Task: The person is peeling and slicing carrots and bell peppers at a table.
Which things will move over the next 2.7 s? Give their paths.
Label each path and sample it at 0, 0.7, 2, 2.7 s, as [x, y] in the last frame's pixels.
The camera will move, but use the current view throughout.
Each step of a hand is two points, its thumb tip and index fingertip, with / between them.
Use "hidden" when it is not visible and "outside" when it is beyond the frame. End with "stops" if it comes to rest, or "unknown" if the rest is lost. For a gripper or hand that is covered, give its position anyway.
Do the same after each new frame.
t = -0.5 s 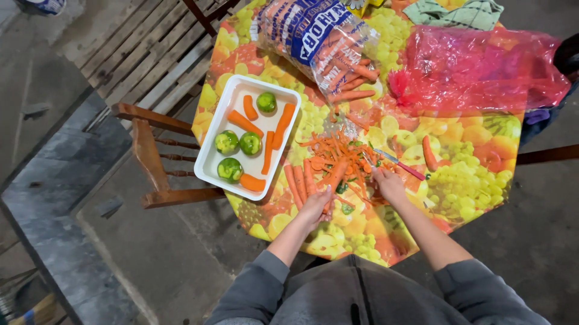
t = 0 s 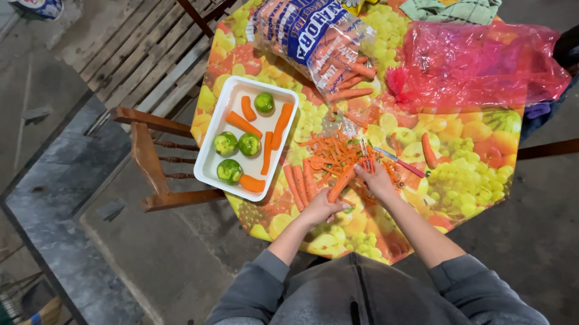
carrot: [341, 184] [341, 195] [340, 186] [343, 196]
metal vegetable peeler: [366, 158] [360, 173] [355, 168] [368, 164]
left hand: [347, 203]/[342, 195] [339, 208]/[338, 188] [339, 195]/[332, 208] [340, 197]/[340, 213]
right hand: [357, 167]/[360, 169] [351, 188]/[356, 179] [361, 169]/[368, 175] [372, 164]/[379, 172]

